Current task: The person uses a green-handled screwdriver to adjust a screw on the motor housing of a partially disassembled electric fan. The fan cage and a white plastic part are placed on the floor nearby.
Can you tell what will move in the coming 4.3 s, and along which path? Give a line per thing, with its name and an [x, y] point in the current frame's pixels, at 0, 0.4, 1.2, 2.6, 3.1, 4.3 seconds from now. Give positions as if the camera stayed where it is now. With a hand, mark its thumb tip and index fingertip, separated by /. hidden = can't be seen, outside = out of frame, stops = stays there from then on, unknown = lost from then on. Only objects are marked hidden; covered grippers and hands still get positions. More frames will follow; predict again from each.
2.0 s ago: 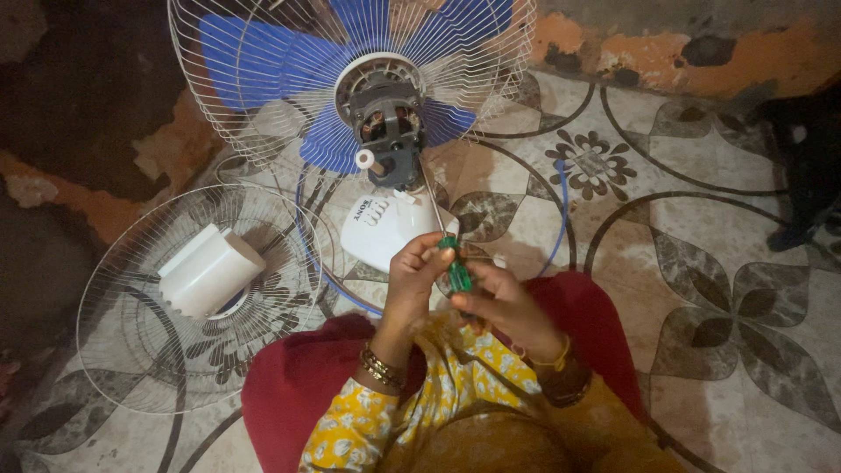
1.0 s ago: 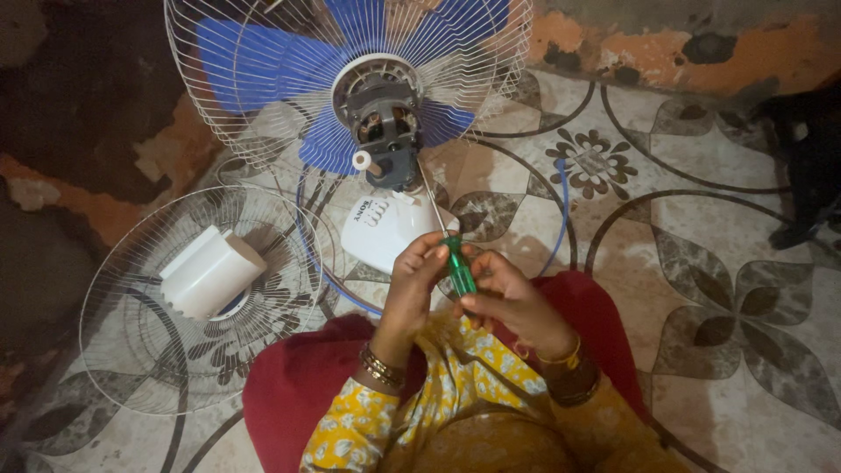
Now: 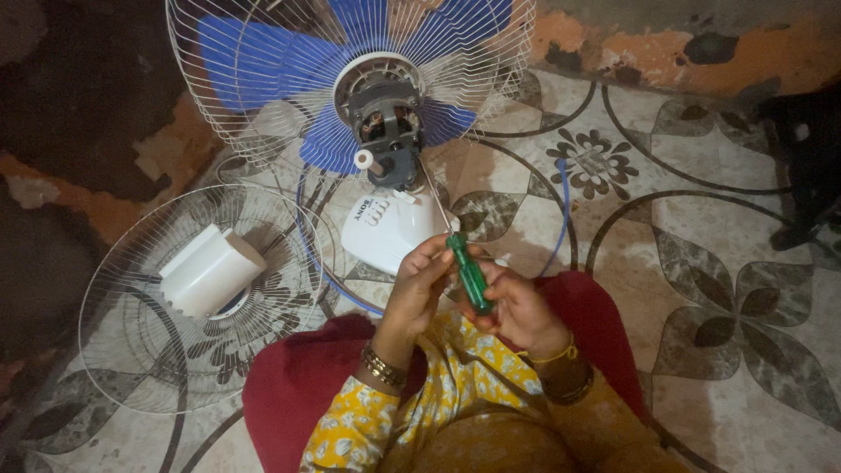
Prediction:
green-handled screwdriver: [455, 239] [453, 239] [448, 240] [457, 238] [451, 241] [464, 219]
left hand: [452, 251]/[464, 240] [450, 254]/[450, 236] [449, 247]/[464, 243] [456, 250]/[468, 256] [456, 255]/[468, 255] [469, 234]/[478, 230]
right hand: [484, 286]/[458, 272] [454, 303]/[462, 277] [463, 294]/[450, 296] [469, 282]/[470, 301] [459, 290]/[456, 295] [475, 260]/[487, 238]

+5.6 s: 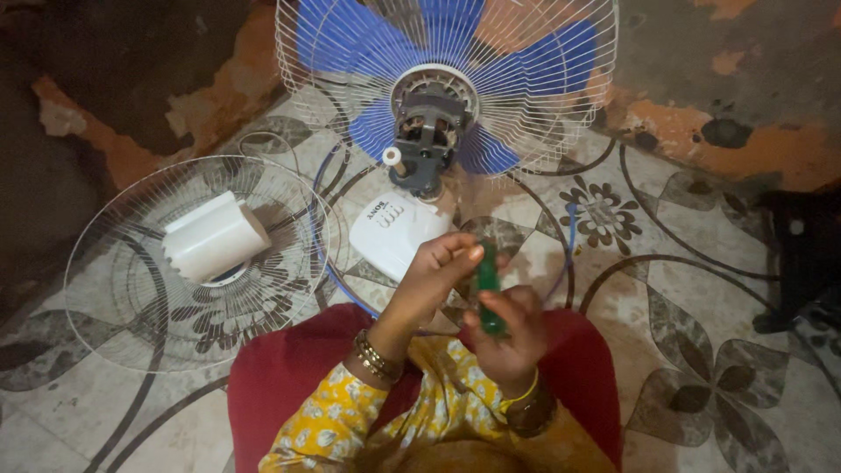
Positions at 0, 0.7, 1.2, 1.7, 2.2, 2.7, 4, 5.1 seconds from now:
green-handled screwdriver: [485, 252] [459, 252] [461, 254] [459, 253] [463, 253] stops
left hand: [475, 252]/[486, 251] [459, 247]/[465, 254] [462, 249]/[469, 256] [456, 248]/[476, 253] [459, 255]/[472, 257] [454, 249]/[472, 256] [456, 252]/[478, 258] [457, 257]/[459, 267]
right hand: [467, 311]/[487, 295] [447, 333]/[466, 296] [450, 338]/[470, 301] [442, 331]/[470, 301] [444, 335]/[460, 292] [451, 345]/[453, 293] [470, 336]/[459, 308] [462, 342]/[458, 299]

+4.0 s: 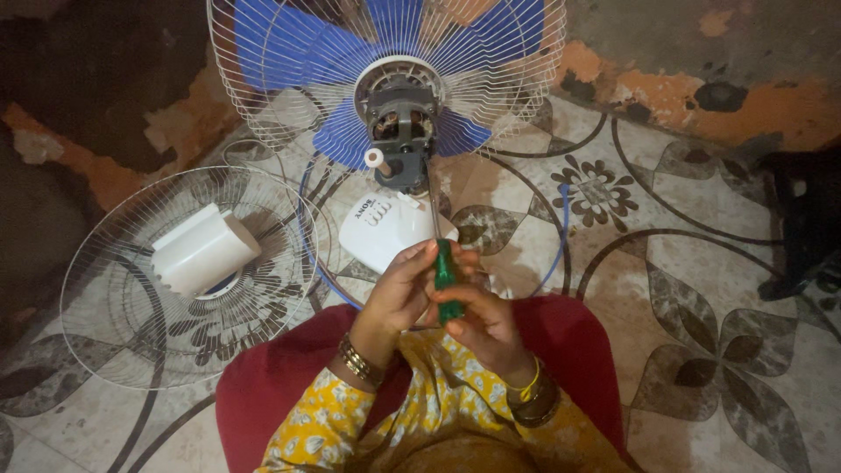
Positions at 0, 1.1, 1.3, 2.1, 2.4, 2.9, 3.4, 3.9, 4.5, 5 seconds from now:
left hand: [433, 244]/[458, 248] [438, 248]/[441, 258] [442, 245]/[445, 255] [446, 252]/[454, 259] [446, 253]/[457, 261] [438, 246]/[444, 253] [439, 248]/[457, 246] [442, 246]/[447, 252] [448, 254]/[458, 252] [448, 251]/[453, 253]
right hand: [452, 327]/[440, 300] [445, 334]/[438, 291] [445, 332]/[434, 297] [452, 323]/[453, 298] [465, 311]/[451, 285] [437, 328]/[446, 281] [453, 323]/[466, 281] [461, 314]/[471, 285] [482, 293]/[473, 274] [461, 302]/[461, 270]

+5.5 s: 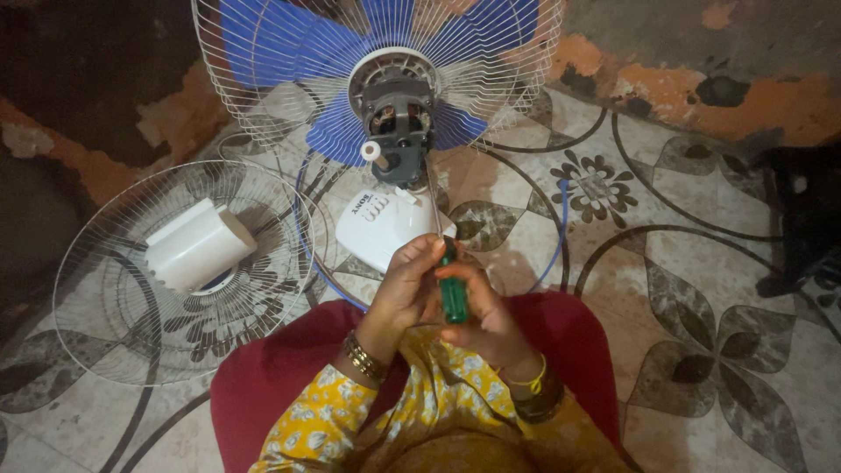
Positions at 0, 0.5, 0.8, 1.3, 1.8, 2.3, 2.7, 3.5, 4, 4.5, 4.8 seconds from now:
green-handled screwdriver: [444, 243] [443, 242] [450, 241] [444, 241] [453, 238] [447, 240] [449, 240] [462, 237] [454, 239] stops
left hand: [438, 245]/[443, 249] [430, 240]/[444, 246] [439, 246]/[462, 243] [442, 244]/[437, 254] [441, 249]/[467, 242] [445, 249]/[446, 249] [438, 241]/[467, 237] [440, 249]/[468, 252] [447, 250]/[451, 254] [442, 249]/[469, 247] [443, 250]/[457, 242]
right hand: [441, 334]/[440, 273] [449, 323]/[440, 294] [477, 314]/[460, 284] [456, 327]/[451, 294] [483, 312]/[474, 278] [452, 325]/[459, 282] [472, 314]/[451, 295] [506, 298]/[479, 280] [461, 319]/[460, 280] [477, 312]/[456, 278] [452, 324]/[458, 272]

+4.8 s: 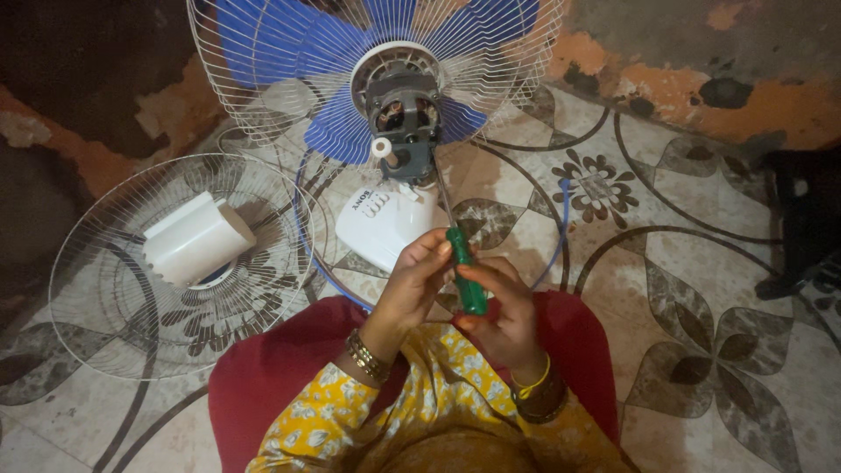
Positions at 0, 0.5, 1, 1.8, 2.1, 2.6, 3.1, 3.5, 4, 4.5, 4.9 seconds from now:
green-handled screwdriver: [455, 235] [448, 238] [443, 239] [463, 232] [470, 232] [460, 239] [467, 233] [476, 223] [480, 222] [472, 225] [469, 224]
left hand: [446, 246]/[460, 239] [440, 243]/[451, 240] [447, 240]/[447, 242] [440, 243]/[454, 237] [451, 250]/[455, 237] [455, 252]/[475, 240] [468, 238]/[473, 239] [473, 231]/[482, 228] [475, 231]/[496, 226] [477, 252]/[486, 238] [478, 262]/[485, 232]
right hand: [455, 321]/[462, 269] [443, 330]/[454, 274] [441, 332]/[449, 279] [513, 291]/[485, 264] [501, 309]/[492, 254] [469, 314]/[476, 267] [493, 274]/[484, 247] [493, 268]/[498, 234] [518, 244]/[500, 235] [488, 275]/[489, 241] [482, 297]/[487, 237]

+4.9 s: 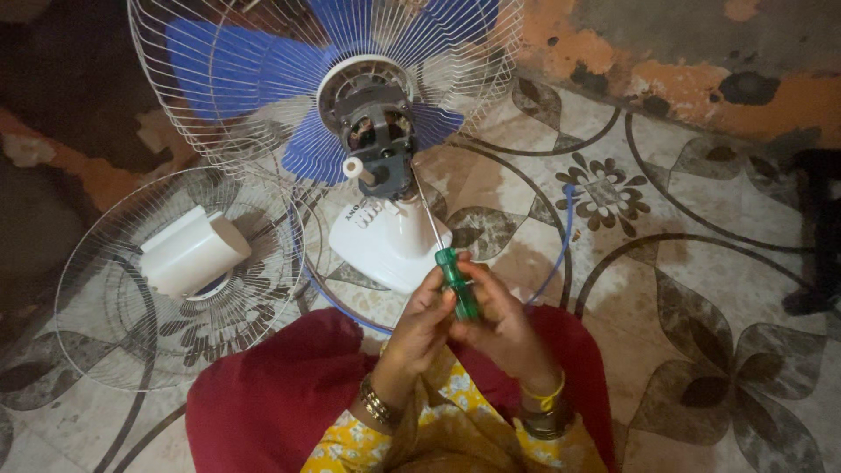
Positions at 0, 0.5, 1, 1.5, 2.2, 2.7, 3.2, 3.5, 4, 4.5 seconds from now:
left hand: [452, 290]/[464, 256] [444, 280]/[470, 277] [447, 286]/[463, 279] [451, 292]/[455, 297] [445, 291]/[465, 275] [450, 289]/[461, 277] [452, 292]/[458, 286] [453, 288]/[445, 283] [456, 289]/[472, 292] [458, 295]/[453, 285]
right hand: [454, 327]/[461, 264] [453, 330]/[459, 264] [444, 330]/[456, 260] [454, 320]/[452, 266] [458, 319]/[458, 261] [451, 320]/[458, 261] [461, 311]/[457, 258] [447, 325]/[451, 265] [481, 297]/[463, 257] [445, 327]/[458, 266]

